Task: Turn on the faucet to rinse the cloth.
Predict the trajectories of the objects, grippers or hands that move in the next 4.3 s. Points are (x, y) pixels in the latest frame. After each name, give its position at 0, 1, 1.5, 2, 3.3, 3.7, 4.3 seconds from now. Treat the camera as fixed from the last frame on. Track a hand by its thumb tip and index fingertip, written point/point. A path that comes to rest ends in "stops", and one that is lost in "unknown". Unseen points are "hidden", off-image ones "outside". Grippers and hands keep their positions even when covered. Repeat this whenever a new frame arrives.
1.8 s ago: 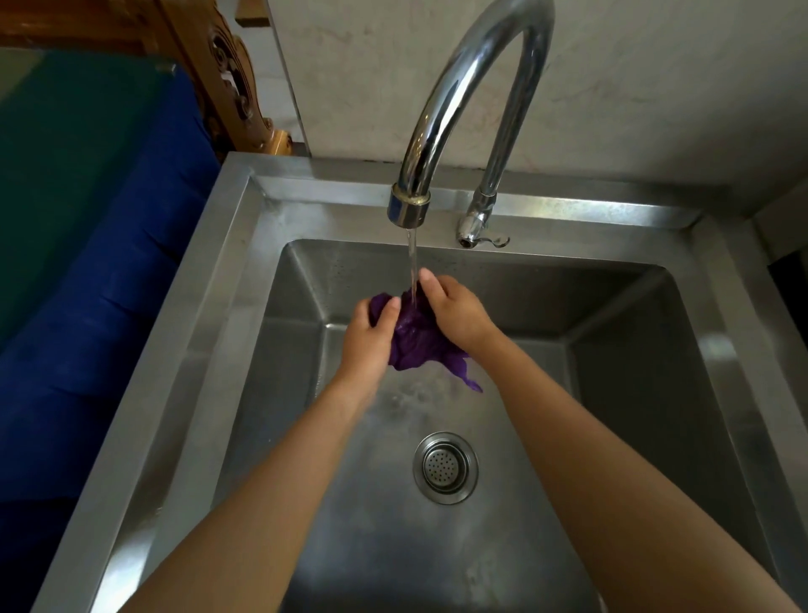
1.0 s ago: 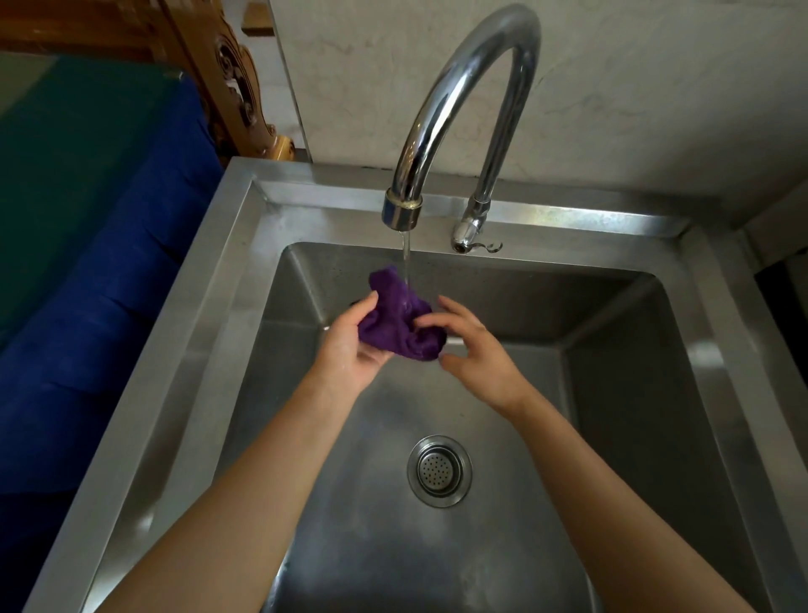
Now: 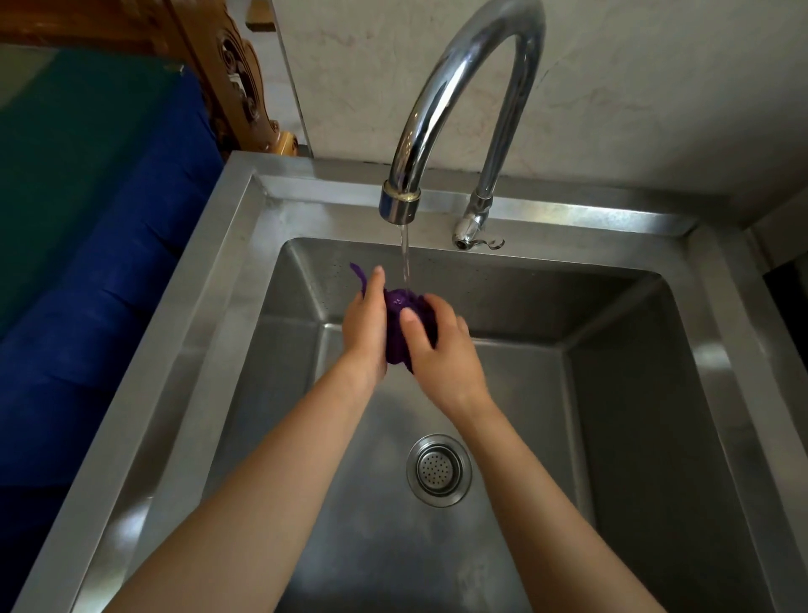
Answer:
purple cloth: (403, 324) (407, 336) (413, 332) (400, 330) (419, 321) (412, 331) (421, 348)
left hand: (385, 269)/(403, 293) (389, 267)/(420, 301) (390, 258)/(404, 305) (378, 276)/(385, 293) (412, 321)/(412, 297) (396, 273)/(412, 284) (422, 286)/(434, 291)
right hand: (403, 310)/(418, 293) (401, 254)/(409, 278) (414, 264)/(409, 304) (406, 331)/(417, 304) (448, 290)/(444, 288) (445, 324)/(438, 321) (446, 281)/(433, 276)

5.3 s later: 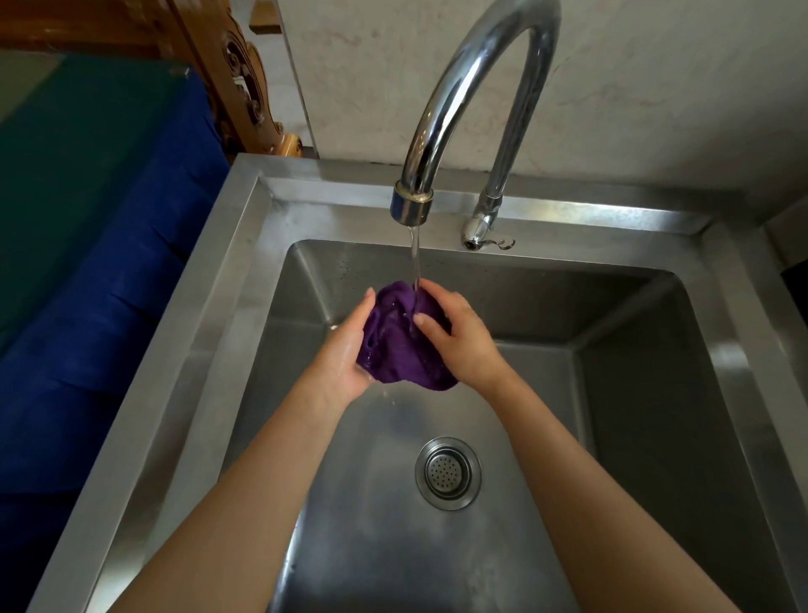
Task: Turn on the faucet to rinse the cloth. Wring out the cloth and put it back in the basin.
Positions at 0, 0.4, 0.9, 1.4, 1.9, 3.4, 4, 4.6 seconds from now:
purple cloth: (401, 339) (418, 330) (419, 335) (425, 353) (422, 364) (419, 329) (427, 331) (448, 349)
left hand: (380, 289)/(412, 307) (424, 276)/(436, 291) (378, 294)/(393, 297) (420, 312)/(430, 323) (415, 304)/(430, 320) (419, 298)/(418, 299) (422, 298)/(431, 286) (442, 317)/(454, 313)
right hand: (416, 312)/(415, 282) (452, 315)/(412, 334) (441, 281)/(429, 271) (429, 252)/(429, 300) (425, 269)/(427, 296) (519, 232)/(483, 248) (503, 240)/(486, 236) (453, 341)/(457, 322)

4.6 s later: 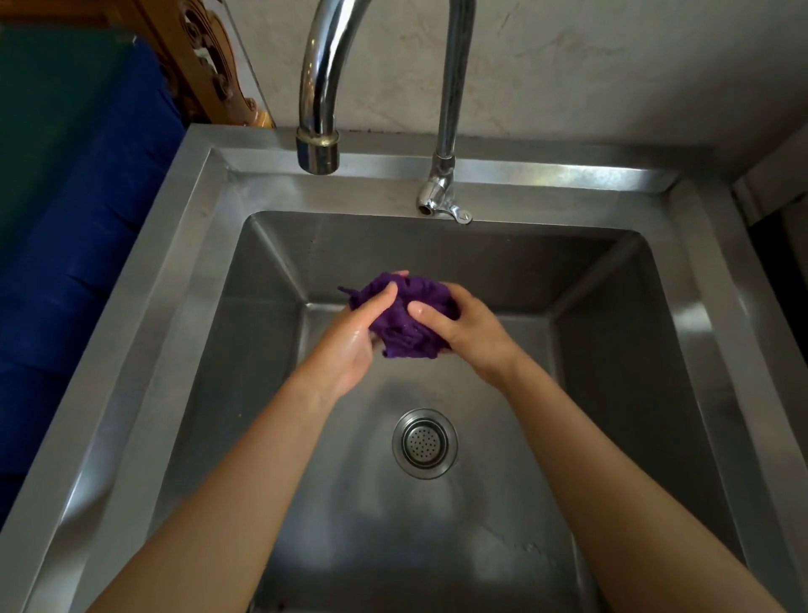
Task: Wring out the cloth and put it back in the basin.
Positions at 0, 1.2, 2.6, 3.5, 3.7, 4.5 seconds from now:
purple cloth: (405, 316) (417, 349) (396, 341) (389, 349) (383, 337) (472, 335)
left hand: (396, 283)/(412, 279) (411, 294)/(398, 336) (386, 285)/(375, 335) (397, 341)/(402, 321) (387, 331)/(401, 305) (431, 375)/(430, 354)
right hand: (410, 307)/(416, 289) (416, 319)/(404, 339) (413, 308)/(404, 345) (402, 299)/(407, 278) (403, 323)/(394, 313) (449, 268)/(450, 273)

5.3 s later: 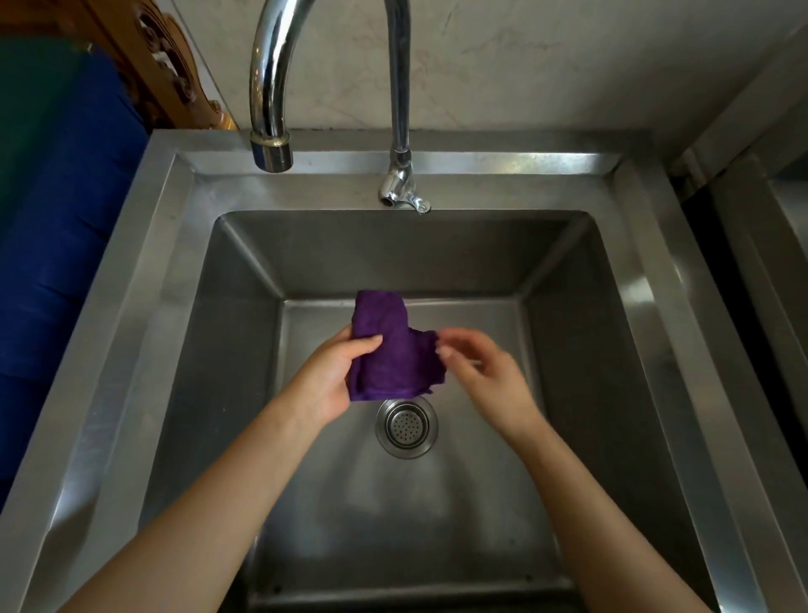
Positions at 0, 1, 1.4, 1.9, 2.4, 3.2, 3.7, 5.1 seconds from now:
purple cloth: (393, 350) (410, 355) (410, 366) (422, 358) (416, 377) (390, 360) (400, 376) (400, 393)
left hand: (386, 340)/(394, 317) (377, 359)/(403, 349) (439, 397)/(439, 349) (441, 375)/(467, 384) (428, 395)/(415, 404) (417, 371)/(414, 393) (398, 323)/(409, 387) (390, 412)/(386, 394)
right hand: (439, 351)/(434, 334) (447, 309)/(397, 318) (399, 307)/(408, 314) (428, 306)/(420, 295) (408, 302)/(419, 329) (388, 331)/(373, 303) (403, 305)/(428, 349) (416, 393)/(423, 388)

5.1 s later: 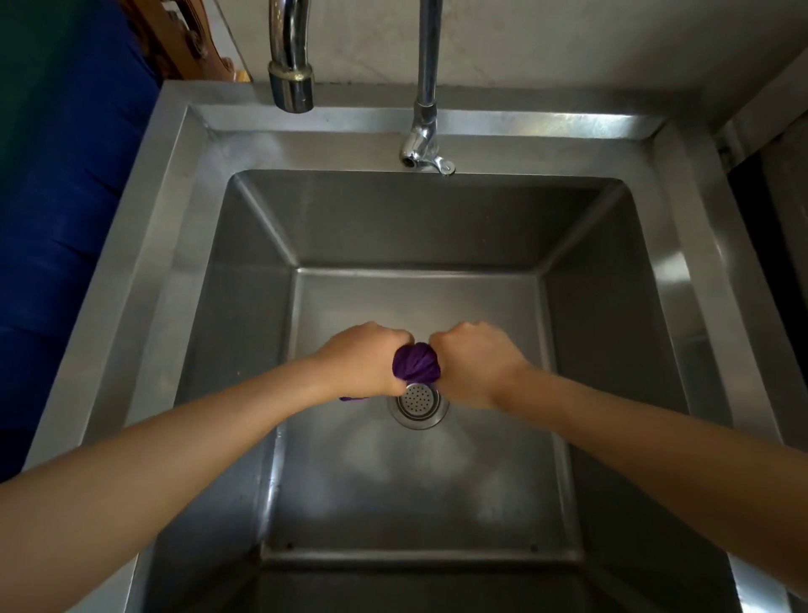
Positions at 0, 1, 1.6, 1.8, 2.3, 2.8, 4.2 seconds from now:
purple cloth: (415, 363) (429, 369) (477, 368) (524, 354) (707, 363) hidden outside
left hand: (405, 381)/(401, 363) (421, 351)/(420, 365) (476, 320)/(467, 357) (513, 332)/(514, 346) (742, 248)/(742, 252) unknown
right hand: (432, 363)/(439, 359) (447, 340)/(439, 343) (504, 332)/(501, 344) (569, 339)/(571, 338) outside unknown

